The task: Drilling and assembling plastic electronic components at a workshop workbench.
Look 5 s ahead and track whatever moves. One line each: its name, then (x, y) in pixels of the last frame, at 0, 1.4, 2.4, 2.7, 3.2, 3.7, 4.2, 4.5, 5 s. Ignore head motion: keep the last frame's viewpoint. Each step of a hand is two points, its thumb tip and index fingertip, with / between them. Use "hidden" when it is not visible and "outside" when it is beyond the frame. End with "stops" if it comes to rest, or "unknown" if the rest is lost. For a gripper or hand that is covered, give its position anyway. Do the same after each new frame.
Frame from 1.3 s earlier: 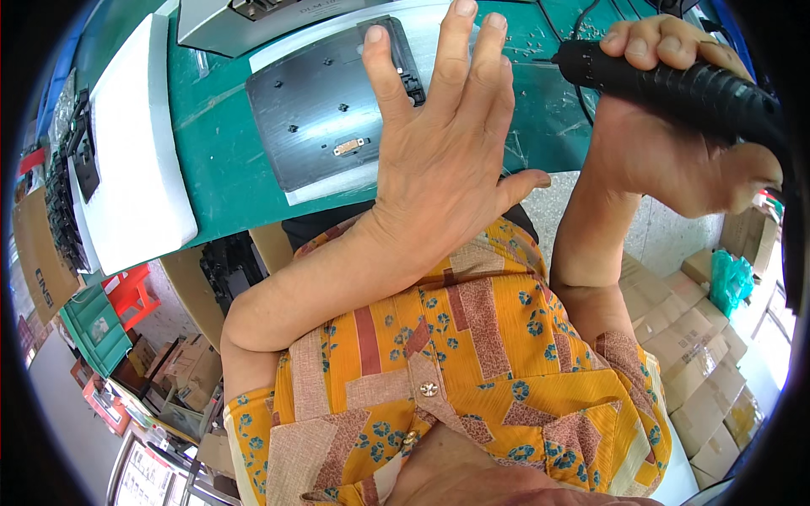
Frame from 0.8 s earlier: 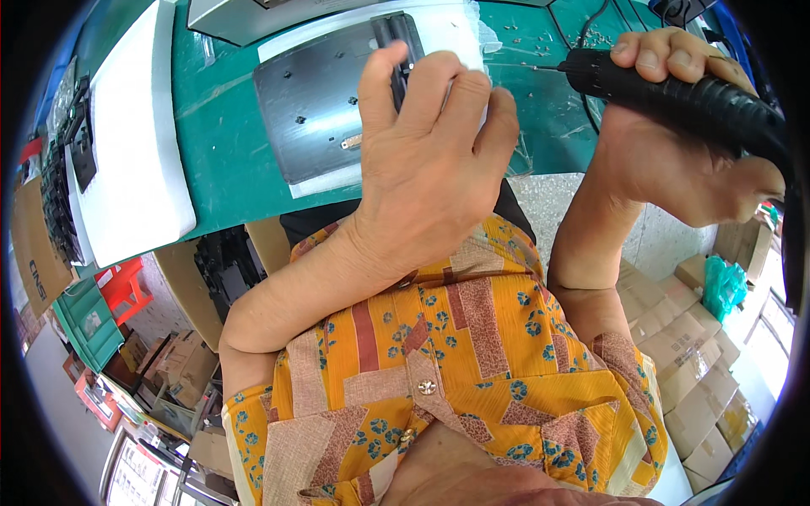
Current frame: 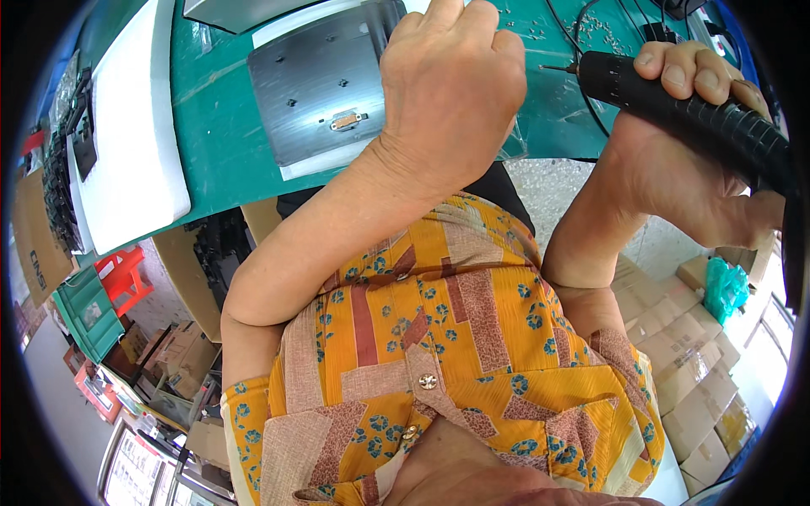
black electric screwdriver: hidden hidden hidden hidden hidden hidden (602, 73) (627, 80) (607, 68)
left hand: (497, 72)/(492, 72) (473, 118)/(471, 112) (399, 141)/(391, 127) (397, 127)/(399, 105) (396, 121)/(401, 100) (398, 123)/(407, 105) (393, 128)/(411, 102) (404, 116)/(410, 92) (408, 107)/(414, 94)

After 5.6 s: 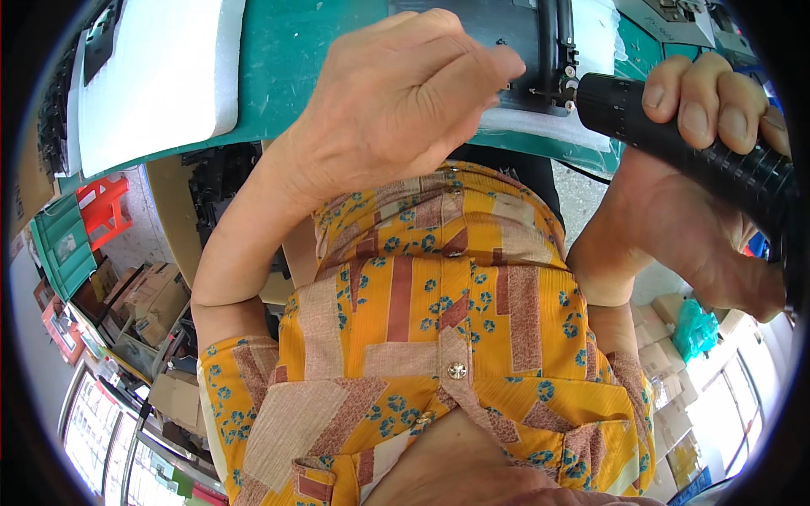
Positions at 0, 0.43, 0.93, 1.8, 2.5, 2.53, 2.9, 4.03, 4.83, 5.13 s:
black electric screwdriver: (691, 142) (688, 145) (690, 136) (704, 157) (705, 161) (703, 162) (695, 153) (680, 158) (738, 101) (719, 104)
left hand: (481, 90)/(519, 76) (484, 62)/(516, 64) (486, 54)/(521, 56) (481, 50)/(523, 56) (490, 85)/(521, 66) (489, 84)/(520, 64) (499, 82)/(536, 64) (490, 108)/(508, 75) (486, 70)/(511, 45) unknown

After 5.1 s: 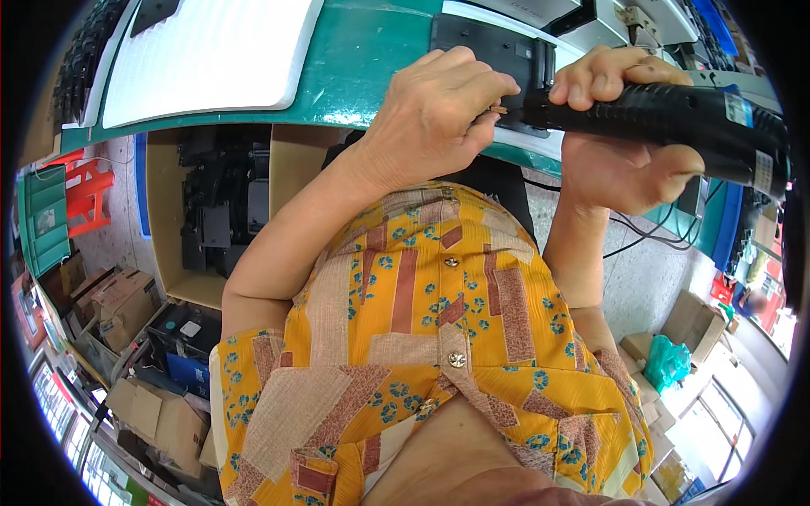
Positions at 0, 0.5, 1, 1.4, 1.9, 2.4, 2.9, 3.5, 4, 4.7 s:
black electric screwdriver: (658, 120) (652, 120) (667, 136) (716, 210) (699, 188) (658, 213) (653, 199) (645, 199) (637, 195) hidden
right hand: (707, 217)/(641, 77) (723, 238)/(647, 76) (598, 160)/(542, 74) (734, 276)/(729, 178) (732, 253)/(717, 165) (714, 355)/(719, 220) (713, 345)/(719, 210) (706, 351)/(714, 212) (703, 360)/(709, 205) unknown

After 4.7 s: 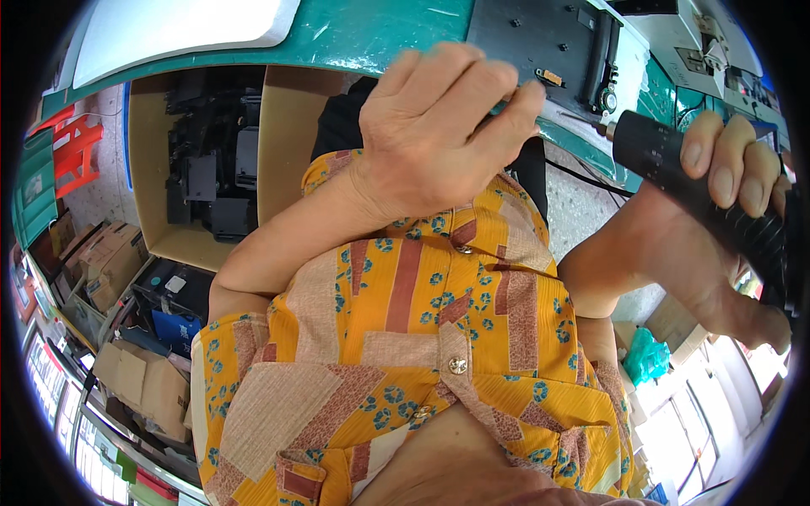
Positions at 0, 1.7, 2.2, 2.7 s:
black electric screwdriver: hidden hidden (688, 128) (718, 136)
left hand: (507, 124)/(528, 100) (509, 122)/(527, 88) (515, 122)/(520, 90) (509, 115)/(520, 85)

